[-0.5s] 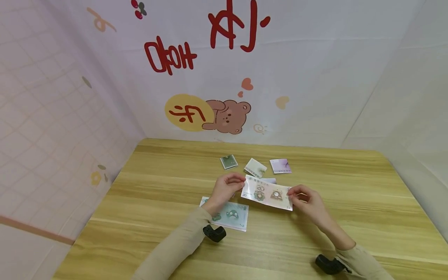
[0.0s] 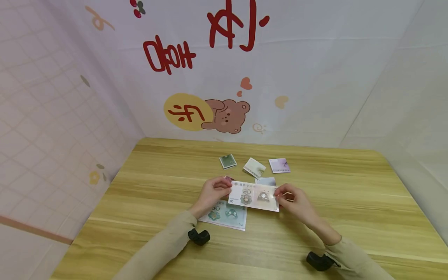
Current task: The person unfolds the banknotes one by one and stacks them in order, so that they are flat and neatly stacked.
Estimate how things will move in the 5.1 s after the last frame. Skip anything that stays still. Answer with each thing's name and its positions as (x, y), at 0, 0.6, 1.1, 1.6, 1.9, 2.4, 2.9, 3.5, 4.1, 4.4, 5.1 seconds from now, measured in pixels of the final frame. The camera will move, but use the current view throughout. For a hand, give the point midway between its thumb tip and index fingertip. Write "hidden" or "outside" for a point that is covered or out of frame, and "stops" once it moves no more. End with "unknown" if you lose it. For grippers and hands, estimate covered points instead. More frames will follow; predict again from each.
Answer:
pinkish-brown 20 play banknote: (253, 196) (234, 203) (225, 209) (224, 210) (225, 212) (225, 213) (228, 217) stops
left hand: (232, 189) (215, 196) (204, 203) (202, 205) (202, 206) (202, 207) (206, 199) (214, 194) (231, 193) (243, 190) (257, 189)
right hand: (277, 199) (258, 206) (247, 213) (244, 215) (243, 215) (244, 217) (249, 216) (270, 210) (276, 195) (276, 190) (274, 191)

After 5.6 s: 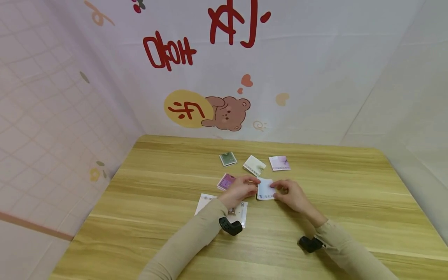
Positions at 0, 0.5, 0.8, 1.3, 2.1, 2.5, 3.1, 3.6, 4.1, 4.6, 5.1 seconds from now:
blue 10 play banknote: (266, 189) (265, 192) (264, 192) (266, 194) (263, 192) (256, 192) (250, 195) (248, 193) (245, 200) (250, 216) (249, 211)
left hand: (260, 187) (259, 190) (260, 191) (264, 192) (258, 190) (244, 189) (228, 195) (226, 196) (227, 192) (244, 193) (243, 190)
right hand: (274, 192) (273, 196) (267, 197) (265, 193) (269, 187) (270, 189) (272, 192) (271, 190) (265, 186) (257, 190) (258, 186)

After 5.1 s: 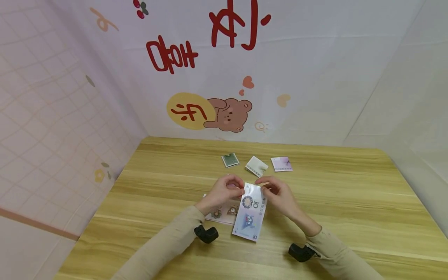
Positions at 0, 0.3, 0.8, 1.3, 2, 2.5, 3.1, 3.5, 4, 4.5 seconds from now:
blue 10 play banknote: (251, 212) (246, 196) (242, 181) (242, 183) (239, 190) (232, 194) (224, 206) stops
left hand: (245, 190) (234, 178) (226, 170) (224, 174) (220, 177) (215, 186) (207, 200) (205, 205) stops
right hand: (260, 187) (264, 185) (261, 195) (262, 193) (260, 196) (255, 199) (247, 206) (245, 210) stops

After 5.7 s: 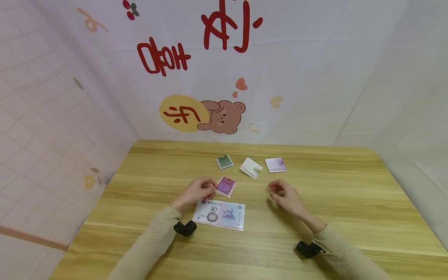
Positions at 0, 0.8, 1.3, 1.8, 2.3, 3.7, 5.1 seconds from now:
light purple 5 play banknote: (276, 165) (276, 165) (275, 165) (275, 165) (274, 168) (271, 173) (267, 177)
left hand: (216, 190) (236, 183) (252, 180) (264, 177) (270, 171) (266, 174) (264, 180)
right hand: (271, 191) (284, 172) (287, 168) (287, 168) (286, 170) (283, 178) (276, 172)

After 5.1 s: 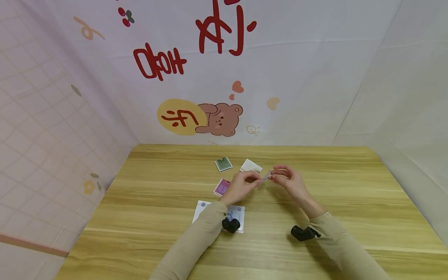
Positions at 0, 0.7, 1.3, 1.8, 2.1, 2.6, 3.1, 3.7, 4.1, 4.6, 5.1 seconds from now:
light purple 5 play banknote: (265, 178) (260, 180) (258, 183) (255, 182) (252, 184) (244, 187) (237, 192) (225, 198) (218, 209) (216, 213) (216, 215)
left hand: (263, 181) (259, 178) (258, 181) (244, 179) (237, 181) (226, 185) (219, 189) (208, 195) (202, 205) (199, 211) (199, 211)
right hand: (275, 173) (260, 182) (262, 184) (272, 181) (274, 180) (267, 187) (260, 191) (249, 199) (243, 212) (238, 216) (238, 216)

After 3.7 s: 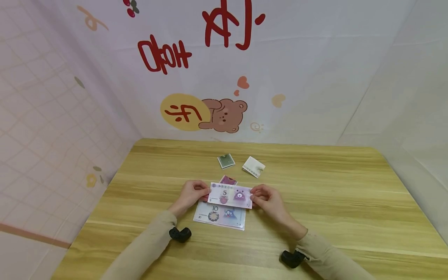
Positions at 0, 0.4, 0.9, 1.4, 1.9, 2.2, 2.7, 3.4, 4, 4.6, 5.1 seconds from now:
light purple 5 play banknote: (230, 196) (223, 206) (221, 211) (220, 212) (222, 214) (229, 217) stops
pale green folded play banknote: (253, 167) (253, 167) (253, 167) (253, 167) (253, 167) (253, 167) (253, 167) (253, 168) (254, 171) (253, 175) (253, 180)
left hand: (210, 192) (204, 202) (202, 208) (201, 208) (204, 204) (212, 198) (224, 191) (238, 174) (247, 168) (249, 170) (250, 173)
right hand: (251, 197) (245, 210) (241, 213) (241, 214) (246, 208) (254, 199) (262, 178) (261, 172) (261, 176) (260, 182) (260, 187)

